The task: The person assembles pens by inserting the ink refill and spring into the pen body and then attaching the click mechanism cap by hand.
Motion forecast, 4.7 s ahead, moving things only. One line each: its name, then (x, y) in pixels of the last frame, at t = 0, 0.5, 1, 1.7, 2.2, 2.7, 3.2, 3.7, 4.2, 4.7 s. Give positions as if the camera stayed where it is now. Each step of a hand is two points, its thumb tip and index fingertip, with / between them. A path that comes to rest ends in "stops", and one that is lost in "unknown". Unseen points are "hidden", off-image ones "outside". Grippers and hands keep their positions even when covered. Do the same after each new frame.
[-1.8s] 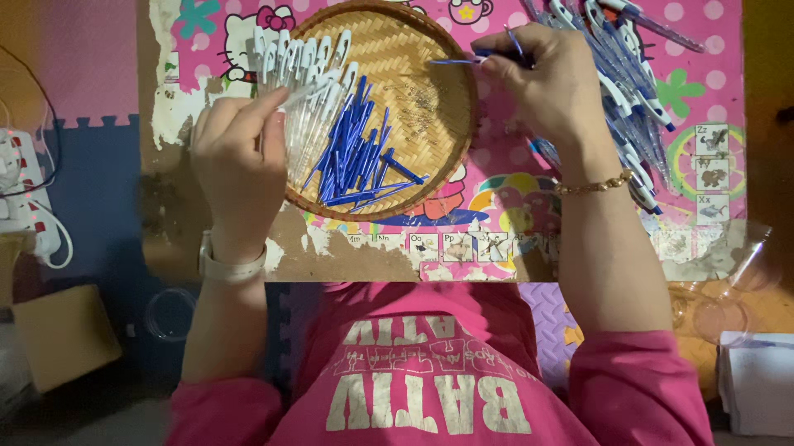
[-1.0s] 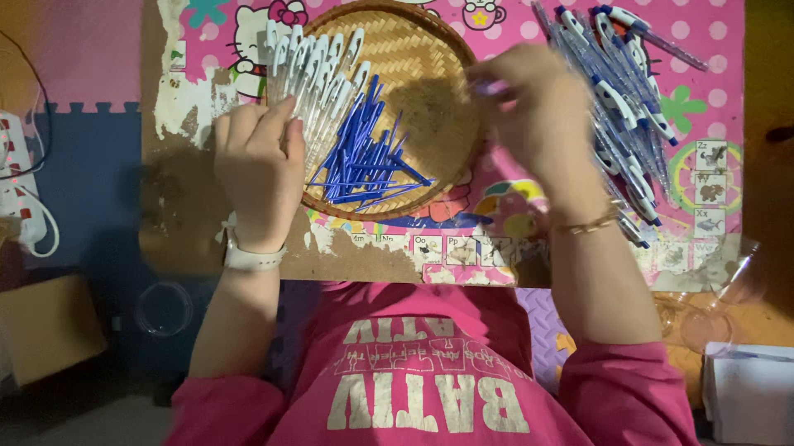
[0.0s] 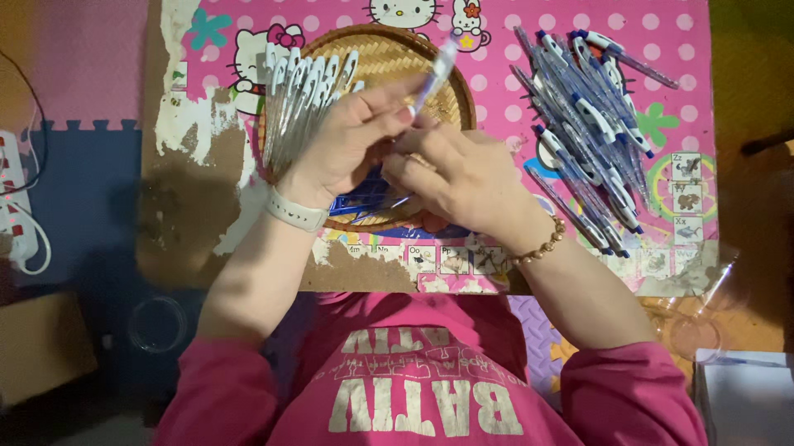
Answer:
clear pen barrel with white clip: (421, 99) (409, 100) (416, 109) (420, 117) (419, 115) (413, 112) (419, 140) (398, 106) (393, 95) (312, 102)
blue click cap with stem: (453, 41) (428, 28) (435, 38) (447, 48) (442, 45) (428, 39) (465, 86) (475, 68) (477, 99) (480, 89)
left hand: (413, 118)/(426, 78) (407, 124)/(412, 89) (411, 133)/(421, 93) (412, 138)/(422, 96) (413, 137)/(421, 94) (411, 136)/(415, 92) (411, 151)/(429, 121) (385, 108)/(404, 90) (409, 81)/(412, 76) (309, 106)/(318, 84)
right hand: (394, 164)/(394, 159) (439, 118)/(446, 122) (438, 105)/(439, 109) (440, 108)/(436, 111) (441, 108)/(440, 113) (437, 110)/(434, 102) (475, 70)/(462, 77) (470, 80)/(460, 88) (457, 81)/(450, 86) (454, 97)/(455, 100)

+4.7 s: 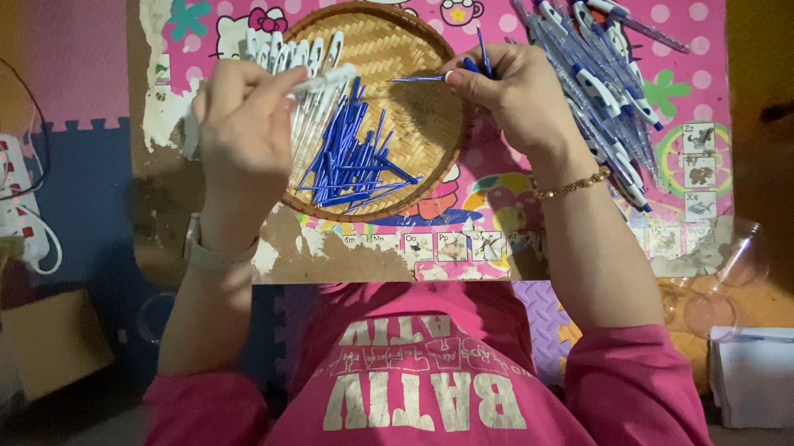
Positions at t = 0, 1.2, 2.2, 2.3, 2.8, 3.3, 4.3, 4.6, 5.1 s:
clear pen barrel with white clip: hidden hidden hidden hidden hidden (370, 92) (388, 113) stops
blue ink refill: (437, 78) (478, 63) hidden hidden hidden hidden hidden hidden hidden
blue click cap with stem: (473, 66) (517, 50) hidden hidden hidden hidden hidden hidden hidden
blue click cap with stem: hidden hidden hidden hidden hidden (380, 14) (407, 41) stops
left hand: (290, 94)/(298, 71) (396, 100)/(399, 89) (311, 56)/(317, 43) (320, 62)/(327, 49) (368, 92)/(383, 81) (366, 106)/(372, 59) (379, 123)/(395, 79) (382, 125)/(398, 84) (392, 126)/(399, 87)
right hand: (445, 76)/(447, 79) (493, 59)/(498, 71) (518, 47)/(508, 53) (559, 49)/(554, 46) (477, 41)/(461, 60) (399, 109)/(415, 95) (412, 98)/(410, 101) stops

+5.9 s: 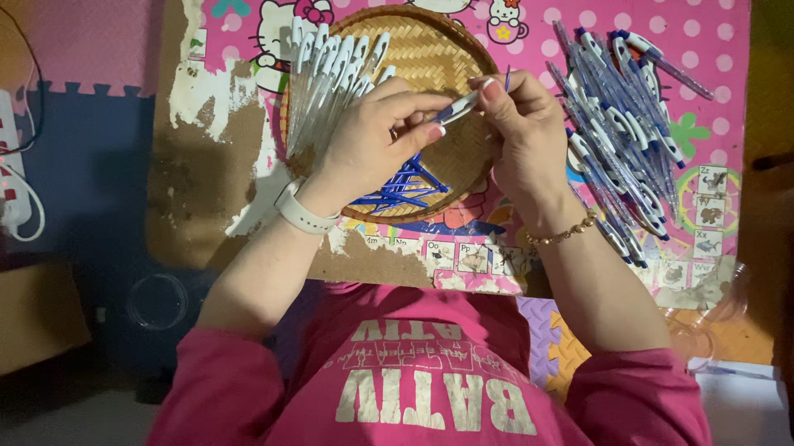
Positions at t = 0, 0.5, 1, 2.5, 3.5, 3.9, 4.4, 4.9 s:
clear pen barrel with white clip: (431, 124) (431, 122) (425, 121) (392, 78) (335, 73) hidden hidden hidden
blue ink refill: hidden hidden hidden (495, 88) (514, 77) hidden hidden hidden
blue click cap with stem: (484, 89) (494, 82) (513, 83) (525, 75) (542, 77) hidden hidden hidden
left hand: (439, 131)/(449, 104) (433, 120)/(443, 104) (430, 120)/(439, 104) (405, 82)/(413, 67) (339, 78)/(348, 62) (320, 83)/(316, 58) (317, 87)/(315, 66) (431, 110)/(437, 88)
right hand: (487, 85)/(487, 97) (483, 88)/(471, 80) (545, 52)/(523, 59) (514, 83)/(512, 94) (529, 83)/(520, 84) (388, 178)/(382, 155) (601, 69)/(604, 89) (562, 56)/(583, 55)

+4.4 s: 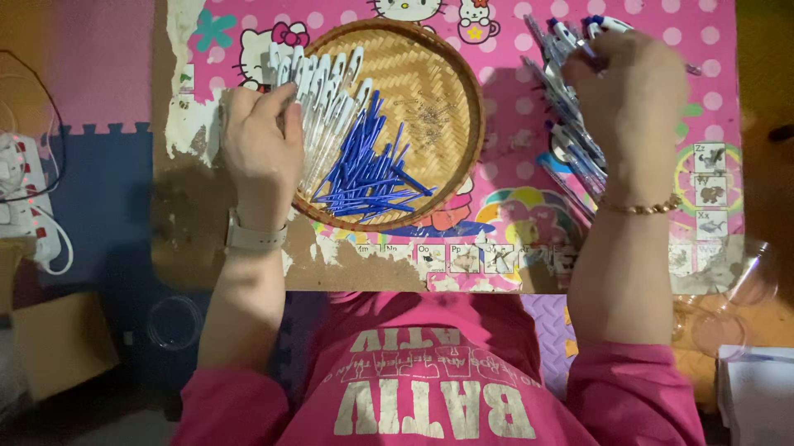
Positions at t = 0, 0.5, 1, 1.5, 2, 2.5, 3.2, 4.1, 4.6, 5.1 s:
clear pen barrel with white clip: hidden hidden (430, 115) (415, 96) (426, 104) (429, 105) (421, 123) (400, 98) (397, 92) (363, 79)
blue click cap with stem: hidden hidden (470, 64) (433, 18) (448, 31) (449, 33) (464, 77) (484, 73) (461, 78) (506, 61)
left hand: (294, 107)/(290, 88) (395, 118)/(398, 97) (426, 109)/(447, 80) (410, 111)/(418, 70) (417, 121)/(428, 83) (424, 124)/(431, 86) (435, 134)/(441, 104) (404, 98)/(416, 76) (391, 86)/(425, 80) (353, 80)/(377, 64)
right hand: (571, 58)/(577, 78) (532, 50)/(552, 46) (402, 149)/(402, 133) (451, 97)/(444, 101) (446, 99)/(449, 97) (448, 98)/(451, 99) (464, 76)/(473, 85) (470, 78)/(460, 88) (452, 88)/(454, 93) (488, 71)/(494, 75)

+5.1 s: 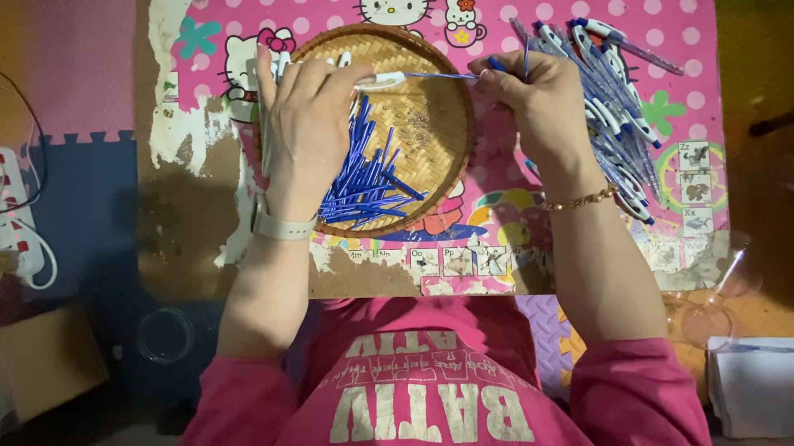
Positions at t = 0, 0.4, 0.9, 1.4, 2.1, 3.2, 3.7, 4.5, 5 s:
clear pen barrel with white clip: (354, 84) (368, 87) (396, 109) (329, 73) hidden hidden hidden hidden hidden
clear pen barrel with white clip: hidden hidden hidden hidden hidden hidden (453, 130) (422, 126) (422, 133)
blue ink refill: (454, 77) (449, 86) (463, 100) (447, 87) hidden hidden hidden hidden hidden
blue click cap with stem: (496, 64) (487, 73) (483, 96) (481, 92) hidden hidden hidden hidden hidden
blue click cap with stem: hidden hidden hidden hidden hidden hidden (443, 79) (413, 57) (421, 67)
left hand: (344, 85)/(368, 69) (369, 96)/(379, 68) (398, 112)/(404, 98) (336, 88)/(319, 38) (279, 119)/(251, 82) (476, 139)/(489, 96) (451, 142)/(454, 125) (417, 123)/(421, 82) (419, 134)/(422, 93)
right hand: (479, 75)/(485, 78) (473, 83)/(469, 86) (467, 99)/(468, 89) (455, 98)/(456, 85) (475, 111)/(451, 89) (550, 73)/(569, 68) (467, 83)/(475, 81) (437, 111)/(439, 114) (434, 121)/(435, 125)

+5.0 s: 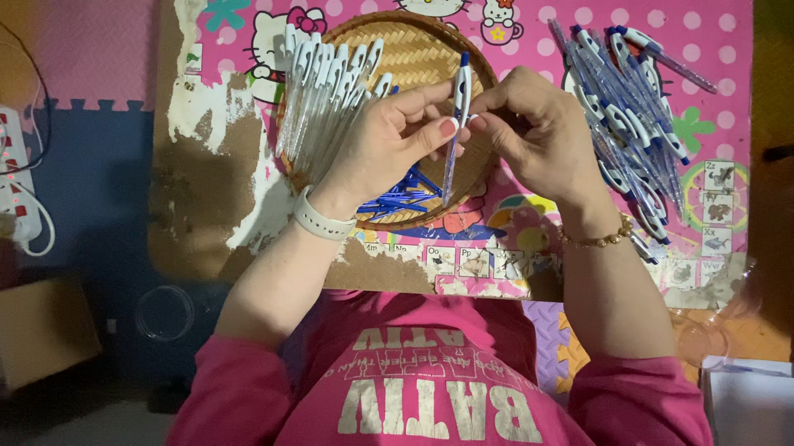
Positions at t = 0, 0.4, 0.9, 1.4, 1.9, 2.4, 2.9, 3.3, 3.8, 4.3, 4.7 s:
clear pen barrel with white clip: (457, 128) (454, 134) (453, 132) (452, 126) (452, 127) (437, 113) (446, 123) (420, 100) (421, 96) (385, 90) (397, 95)
blue ink refill: hidden hidden hidden hidden hidden hidden hidden hidden hidden (498, 72) (519, 77)
blue click cap with stem: (464, 59) (464, 64) (462, 62) (458, 54) (463, 59) (453, 45) (507, 80) (545, 76) hidden hidden hidden
left hand: (454, 128)/(461, 87) (453, 131)/(460, 91) (451, 129)/(460, 93) (451, 123)/(461, 82) (449, 129)/(454, 88) (437, 113)/(451, 75) (445, 131)/(460, 106) (422, 104)/(440, 83) (420, 103)/(439, 83) (394, 95)/(404, 74) (414, 92)/(429, 85)
right hand: (472, 116)/(471, 121) (487, 115)/(472, 114) (481, 112)/(473, 115) (469, 114)/(469, 115) (478, 110)/(472, 110) (481, 100)/(473, 97) (525, 67)/(516, 71) (578, 40)/(559, 41) (483, 84)/(486, 98) (558, 49)/(559, 71) (565, 57)/(569, 78)

